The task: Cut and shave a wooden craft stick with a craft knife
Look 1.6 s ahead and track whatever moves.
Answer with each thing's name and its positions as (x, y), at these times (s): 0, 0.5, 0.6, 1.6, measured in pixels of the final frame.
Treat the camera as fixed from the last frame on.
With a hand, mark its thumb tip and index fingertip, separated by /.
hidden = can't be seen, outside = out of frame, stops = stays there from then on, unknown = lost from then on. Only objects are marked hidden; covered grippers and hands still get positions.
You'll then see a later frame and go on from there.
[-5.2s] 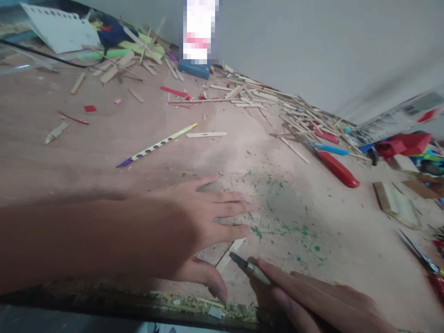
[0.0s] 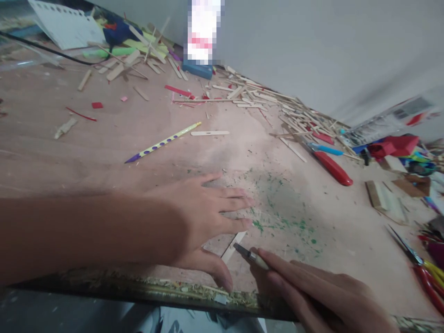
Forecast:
left hand: (240, 290)/(251, 225) (239, 289)/(251, 224) (240, 291)/(250, 223) (234, 280)/(249, 223)

